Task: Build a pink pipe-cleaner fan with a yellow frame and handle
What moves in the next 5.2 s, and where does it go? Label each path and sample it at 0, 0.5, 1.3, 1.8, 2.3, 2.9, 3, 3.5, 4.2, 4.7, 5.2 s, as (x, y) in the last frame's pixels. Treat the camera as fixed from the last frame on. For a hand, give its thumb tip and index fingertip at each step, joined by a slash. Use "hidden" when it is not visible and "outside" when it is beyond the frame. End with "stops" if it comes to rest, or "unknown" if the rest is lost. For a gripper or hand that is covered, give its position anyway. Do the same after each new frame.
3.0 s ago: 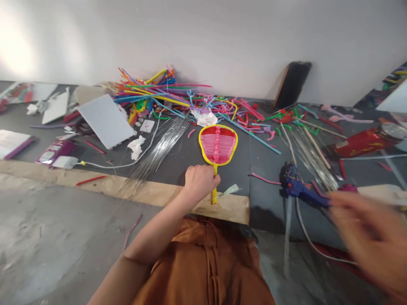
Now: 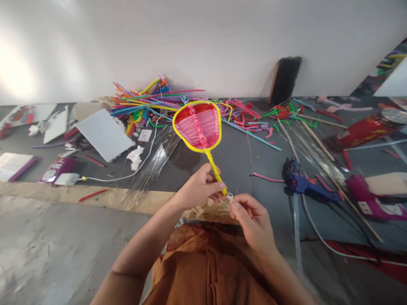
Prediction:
pink pipe-cleaner fan with yellow frame and handle: (200, 132) (204, 148) (198, 148) (198, 147) (200, 147) (206, 135) (205, 132) (198, 135) (210, 123) (210, 109) (197, 127)
small pale tassel: (230, 198) (226, 203) (225, 197) (225, 199) (238, 192) (231, 222) (238, 225) hidden hidden (223, 202) hidden
left hand: (229, 184)/(220, 176) (223, 187)/(222, 178) (212, 189)/(213, 183) (217, 187)/(215, 182) (221, 188)/(218, 181) (225, 194)/(221, 183) (225, 194)/(221, 184) (225, 187)/(220, 179) (224, 197)/(225, 186) (224, 190)/(225, 181) (231, 195)/(224, 179)
right hand: (232, 202)/(230, 209) (225, 202)/(222, 207) (220, 203)/(219, 198) (223, 202)/(221, 196) (226, 200)/(222, 199) (229, 193)/(228, 206) (229, 194)/(228, 206) (227, 205)/(217, 195) (226, 203)/(227, 206) (228, 201)/(226, 200) (234, 201)/(226, 198)

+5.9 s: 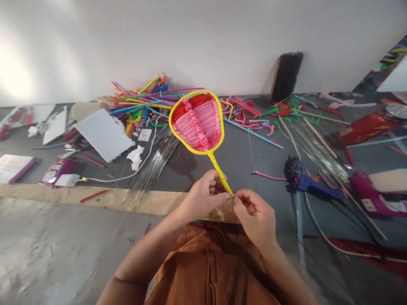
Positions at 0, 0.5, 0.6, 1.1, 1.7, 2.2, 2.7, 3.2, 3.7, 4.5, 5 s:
pink pipe-cleaner fan with yellow frame and handle: (200, 129) (202, 137) (201, 138) (240, 137) (259, 144) (274, 137) (278, 125) (280, 120) (288, 98) (319, 101) (341, 118)
left hand: (231, 196)/(226, 182) (233, 195)/(227, 181) (233, 195)/(227, 181) (224, 208)/(230, 182) (209, 196)/(212, 197) (213, 203)/(219, 206) (223, 199)/(220, 201) (225, 197)/(222, 205) (216, 193)/(222, 184) (217, 194)/(225, 195) (219, 191)/(225, 192)
right hand: (233, 198)/(232, 200) (231, 198)/(232, 205) (231, 196)/(231, 201) (223, 187)/(220, 185) (222, 183)/(225, 185) (225, 184)/(227, 185) (225, 186)/(225, 185) (226, 183)/(226, 181) (232, 170)/(231, 169) stops

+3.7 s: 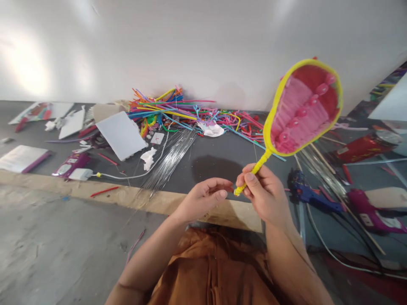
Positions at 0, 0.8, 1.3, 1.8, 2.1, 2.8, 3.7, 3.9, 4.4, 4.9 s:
pink pipe-cleaner fan with yellow frame and handle: (299, 116) (324, 121) (342, 135) (320, 132) (303, 138) (304, 149) (226, 164) (225, 165) (229, 166) (233, 162)
left hand: (230, 193)/(234, 186) (229, 195)/(237, 196) (231, 193)/(236, 194) (234, 194)/(226, 189) (225, 193)/(226, 196) (224, 194)/(221, 197) (218, 220)/(219, 219) (219, 218)/(219, 216) (233, 221)/(231, 225) (251, 216)/(244, 211)
right hand: (247, 173)/(244, 173) (246, 174)/(245, 173) (244, 176)/(244, 175) (241, 177)/(241, 176) (236, 179)/(236, 177) (235, 180)/(235, 181) (218, 193)/(213, 194) (227, 194)/(214, 198) (231, 223)/(227, 221) (241, 224)/(236, 222)

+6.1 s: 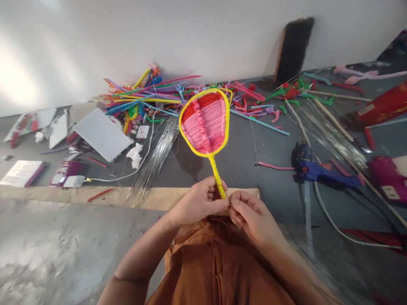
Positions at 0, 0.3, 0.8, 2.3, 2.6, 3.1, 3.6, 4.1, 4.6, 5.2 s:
pink pipe-cleaner fan with yellow frame and handle: (206, 129) (207, 134) (207, 140) (198, 144) (197, 144) (196, 143) (196, 144) (198, 144) stops
left hand: (231, 204)/(225, 192) (228, 198)/(221, 188) (228, 197)/(222, 187) (228, 194)/(223, 186) (231, 194)/(224, 186) (231, 189)/(225, 182) (229, 191)/(224, 184) (230, 192)/(224, 184) (232, 196)/(225, 186) (236, 194)/(228, 185)
right hand: (230, 197)/(233, 207) (233, 204)/(235, 191) (229, 203)/(224, 203) (228, 195)/(232, 201) (230, 195)/(233, 201) (234, 198)/(235, 194) (233, 196)/(230, 195) (237, 200)/(234, 197) (235, 198)/(234, 202) (240, 204)/(237, 207)

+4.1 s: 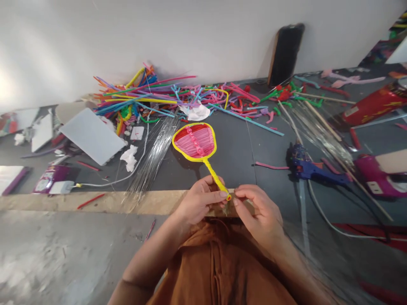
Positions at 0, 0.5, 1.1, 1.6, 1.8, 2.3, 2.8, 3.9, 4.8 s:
small pale tassel: (226, 208) hidden hidden (240, 218) (242, 216) (241, 208) (241, 201) hidden hidden
left hand: (230, 194)/(223, 186) (232, 197)/(225, 187) (236, 195)/(228, 187) (240, 198)/(231, 188) (240, 198)/(232, 188) (244, 196)/(234, 186) (242, 187)/(233, 178) (243, 195)/(232, 183) (243, 192)/(234, 182)
right hand: (236, 201)/(234, 198) (235, 199)/(234, 204) (240, 205)/(237, 208) (237, 197)/(236, 196) (238, 198)/(237, 201) (243, 196)/(240, 200) (246, 203)/(239, 190) (239, 193)/(240, 199) (234, 197)/(231, 199)

